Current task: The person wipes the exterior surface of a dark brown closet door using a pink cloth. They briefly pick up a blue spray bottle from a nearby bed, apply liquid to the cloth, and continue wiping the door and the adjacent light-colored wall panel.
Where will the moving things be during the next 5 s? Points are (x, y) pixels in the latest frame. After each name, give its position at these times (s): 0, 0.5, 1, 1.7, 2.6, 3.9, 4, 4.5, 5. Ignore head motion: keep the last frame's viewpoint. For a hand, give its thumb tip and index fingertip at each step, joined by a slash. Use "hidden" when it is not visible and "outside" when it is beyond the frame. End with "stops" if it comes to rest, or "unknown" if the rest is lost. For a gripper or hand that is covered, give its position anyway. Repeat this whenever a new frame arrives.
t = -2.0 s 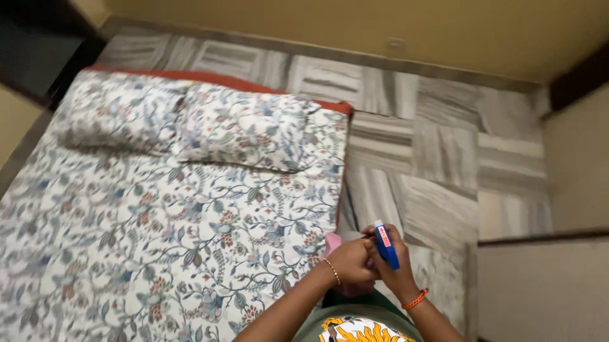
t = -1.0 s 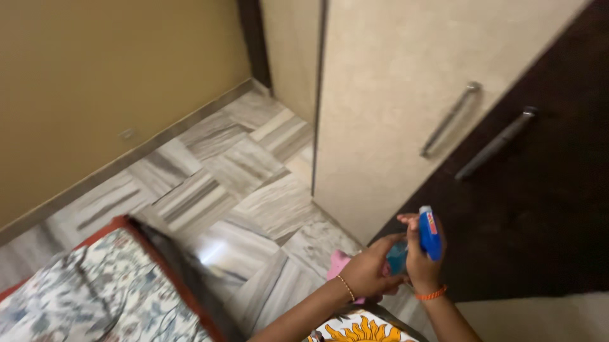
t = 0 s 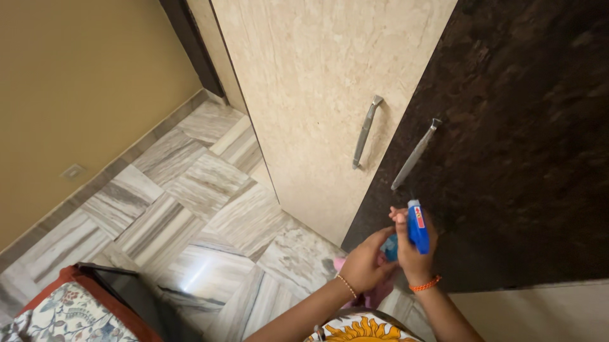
blue spray bottle: (403, 239) (390, 261) (374, 228) (360, 199) (357, 219) (374, 247) (377, 246) (388, 251) (392, 243)
pink cloth: (371, 290) (354, 301) (347, 284) (336, 262) (333, 267) (334, 285) (337, 283) (346, 278) (345, 270)
left hand: (396, 266)/(393, 227) (389, 287)/(382, 256) (369, 252)/(365, 218) (354, 226)/(350, 196) (353, 239)/(352, 208) (379, 266)/(376, 245) (381, 264)/(379, 246) (388, 258)/(402, 251) (392, 251)/(403, 238)
right hand: (399, 215)/(397, 215) (384, 238)/(384, 239) (365, 206)/(367, 206) (345, 179)/(349, 182) (341, 219)/(352, 190) (403, 203)/(399, 210) (406, 205)/(403, 211) (418, 209)/(414, 204) (422, 213)/(410, 198)

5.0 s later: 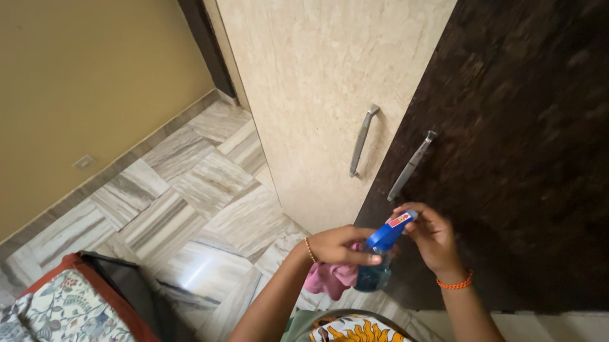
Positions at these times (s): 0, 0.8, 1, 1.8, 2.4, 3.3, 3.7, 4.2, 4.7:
blue spray bottle: (378, 255) (280, 289) (226, 327) outside outside outside outside outside outside
pink cloth: (329, 278) (256, 334) outside outside outside outside outside outside outside
left hand: (376, 262)/(390, 250) (283, 281)/(280, 263) (222, 323)/(219, 300) outside outside outside outside outside outside
right hand: (409, 226)/(399, 210) (302, 257)/(295, 244) (245, 287)/(233, 276) outside outside outside outside outside (130, 323)/(133, 317)

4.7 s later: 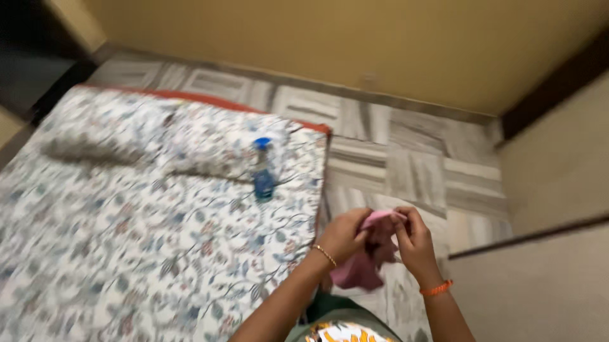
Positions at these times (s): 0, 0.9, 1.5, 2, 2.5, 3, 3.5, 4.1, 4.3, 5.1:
pink cloth: (368, 252) outside outside outside outside outside outside outside outside outside
left hand: (366, 230)/(371, 217) outside outside outside outside outside outside outside outside outside
right hand: (394, 217)/(393, 215) outside outside outside outside outside outside outside outside outside

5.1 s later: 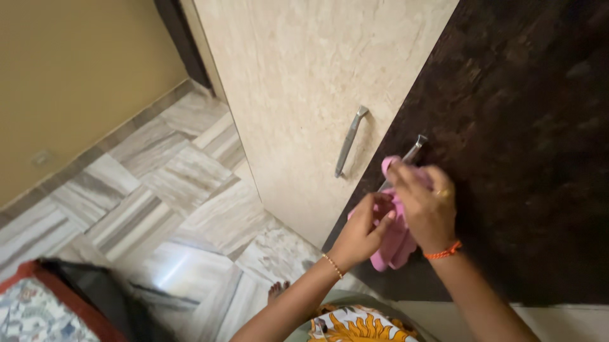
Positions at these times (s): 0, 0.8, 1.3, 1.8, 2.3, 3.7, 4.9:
pink cloth: (394, 220) (392, 243) (400, 238) (388, 257) (396, 249) (388, 263) (401, 271)
left hand: (394, 216)/(388, 200) (371, 224)/(365, 211) (380, 213)/(372, 202) (375, 219)/(373, 206) (380, 215)/(375, 202) (370, 227)/(374, 200) (374, 226)/(377, 199)
right hand: (399, 188)/(390, 168) (401, 211)/(387, 193) (411, 196)/(397, 178) (392, 229)/(379, 212) (413, 204)/(399, 184) (404, 233)/(387, 209) (405, 231)/(388, 208)

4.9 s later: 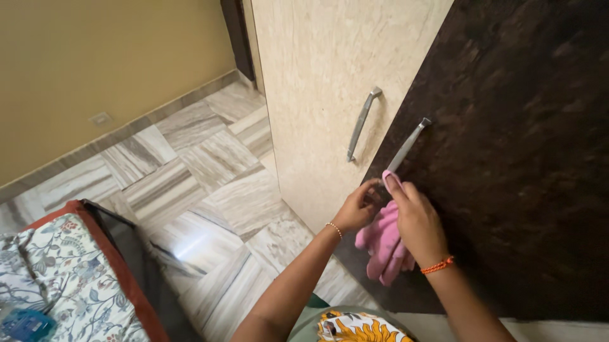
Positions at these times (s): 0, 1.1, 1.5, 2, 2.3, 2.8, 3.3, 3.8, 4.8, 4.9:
pink cloth: (385, 237) (403, 204) (408, 211) (374, 247) (388, 239) (389, 262) (391, 240) (389, 247) (415, 219) (419, 218)
left hand: (374, 206)/(381, 180) (402, 167)/(401, 157) (403, 170)/(401, 160) (376, 187)/(377, 178) (370, 196)/(375, 184) (368, 203)/(368, 189) (364, 202)/(366, 189) (370, 204)/(371, 188) (404, 211)/(394, 174) (405, 224)/(398, 194)
right hand: (397, 201)/(384, 176) (428, 162)/(441, 126) (438, 161)/(445, 124) (394, 208)/(391, 181) (409, 204)/(411, 177) (392, 210)/(381, 210) (416, 216)/(411, 198) (398, 216)/(399, 191) (451, 175)/(440, 154) (438, 186)/(454, 150)

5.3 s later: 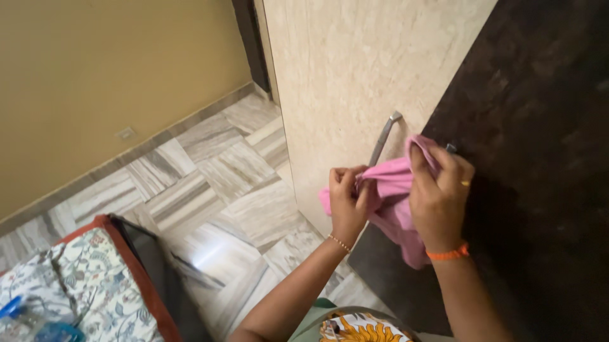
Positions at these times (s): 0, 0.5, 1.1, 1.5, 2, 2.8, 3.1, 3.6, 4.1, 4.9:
pink cloth: (392, 195) (367, 177) (359, 165) (356, 171) (365, 140) (353, 182) (348, 188) (403, 133) (382, 180) (387, 221)
left hand: (367, 183)/(365, 169) (361, 154)/(349, 141) (360, 138)/(360, 136) (359, 149)/(361, 147) (364, 112)/(368, 107) (356, 162)/(361, 161) (344, 171)/(345, 169) (393, 101)/(392, 93) (393, 177)/(384, 169) (377, 219)/(376, 204)
right hand: (417, 164)/(411, 145) (382, 134)/(378, 115) (373, 145)/(367, 115) (366, 161)/(361, 135) (378, 135)/(391, 102) (359, 180)/(370, 161) (357, 191)/(367, 171) (439, 111)/(445, 105) (392, 177)/(398, 159) (392, 223)/(397, 214)

